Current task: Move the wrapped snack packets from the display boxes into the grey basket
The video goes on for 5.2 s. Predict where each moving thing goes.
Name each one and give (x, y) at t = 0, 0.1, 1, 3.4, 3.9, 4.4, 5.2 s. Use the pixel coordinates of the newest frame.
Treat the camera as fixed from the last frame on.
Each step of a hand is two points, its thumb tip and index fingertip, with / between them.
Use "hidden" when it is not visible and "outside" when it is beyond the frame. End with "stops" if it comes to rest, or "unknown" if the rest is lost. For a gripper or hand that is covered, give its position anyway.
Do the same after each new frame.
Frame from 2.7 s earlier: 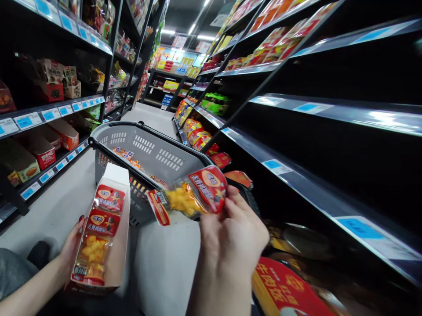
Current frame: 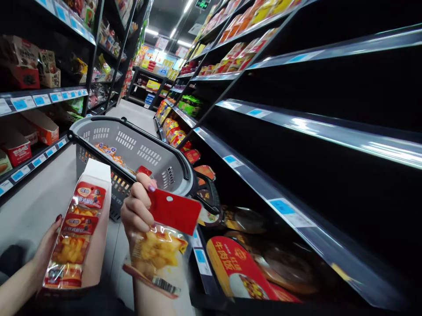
red-topped clear snack packet: (162, 244) (161, 244) (122, 204) hidden hidden hidden hidden
red-topped clear snack packet: hidden hidden (72, 248) (150, 231) (151, 230) (136, 208) hidden
right hand: (152, 180)/(150, 192) (149, 178)/(150, 187) (155, 181)/(149, 176) (149, 176)/(143, 188) (148, 177)/(146, 187) (159, 175)/(161, 182) (162, 180)/(156, 190)

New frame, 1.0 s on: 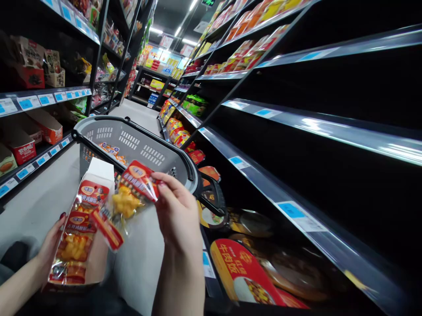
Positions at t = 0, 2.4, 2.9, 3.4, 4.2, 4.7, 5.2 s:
red-topped clear snack packet: (75, 246) (155, 231) (156, 231) (140, 208) hidden hidden hidden
right hand: (160, 181)/(154, 176) (153, 176)/(148, 188) (153, 178)/(151, 187) (164, 175)/(166, 182) (166, 180)/(160, 190) (96, 214)/(97, 202) (87, 229)/(90, 210)

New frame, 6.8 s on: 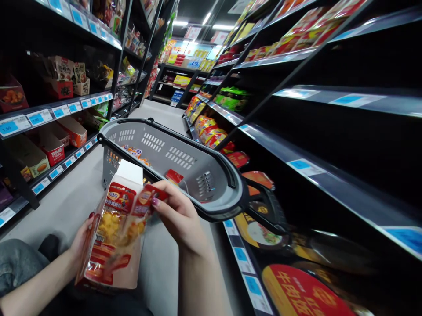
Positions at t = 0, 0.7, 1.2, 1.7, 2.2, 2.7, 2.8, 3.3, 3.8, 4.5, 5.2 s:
red-topped clear snack packet: (133, 228) (195, 242) (180, 183) hidden hidden hidden hidden hidden hidden hidden hidden
red-topped clear snack packet: hidden (108, 226) (109, 227) (110, 227) (111, 229) (114, 224) (115, 222) (121, 213) (124, 222) (154, 233) (152, 240)
right hand: (150, 197)/(149, 197) (188, 181)/(178, 195) (214, 185)/(226, 182) (199, 187)/(193, 196) (127, 207)/(128, 205) (120, 220)/(116, 210) (121, 220)/(116, 211) (142, 192)/(141, 198) (146, 188)/(145, 198) (164, 194)/(172, 207) (175, 191)/(175, 204)

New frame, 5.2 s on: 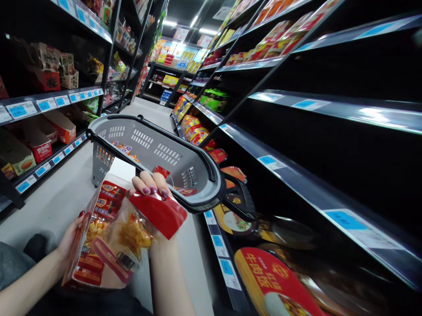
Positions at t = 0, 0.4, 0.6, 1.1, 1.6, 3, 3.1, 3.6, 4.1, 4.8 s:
red-topped clear snack packet: (138, 233) (141, 235) (131, 226) (187, 183) hidden hidden hidden hidden hidden hidden
red-topped clear snack packet: (96, 232) (97, 234) (98, 234) (99, 233) (98, 234) (110, 221) (110, 220) (141, 226) (150, 235) (126, 217)
right hand: (161, 184)/(161, 197) (157, 196)/(163, 206) (151, 206)/(155, 211) (209, 186)/(204, 179) (145, 190)/(140, 191) (134, 187)/(122, 185) (133, 187)/(121, 185) (150, 181)/(155, 191) (174, 183)/(160, 193) (143, 181)/(145, 179)

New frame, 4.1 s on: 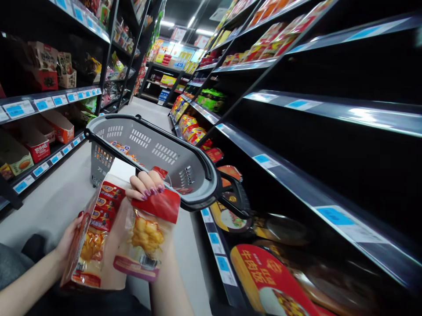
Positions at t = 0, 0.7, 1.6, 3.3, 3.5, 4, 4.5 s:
red-topped clear snack packet: (148, 233) (124, 216) (180, 169) hidden hidden hidden hidden
red-topped clear snack packet: (93, 245) (92, 244) (93, 242) (103, 205) (107, 199) (107, 212) (155, 223)
right hand: (171, 181)/(157, 191) (141, 180)/(143, 178) (196, 179)/(193, 170) (123, 188)/(121, 198) (131, 183)/(127, 188) (130, 184)/(127, 188) (166, 170)/(160, 186)

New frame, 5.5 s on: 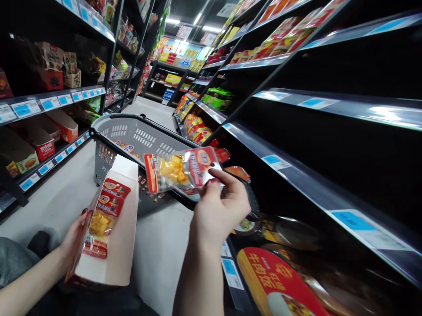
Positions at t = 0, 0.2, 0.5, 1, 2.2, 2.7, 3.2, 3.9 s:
red-topped clear snack packet: (102, 221) (101, 221) (101, 222) (101, 226) (111, 211) (115, 211) (145, 215) (140, 218)

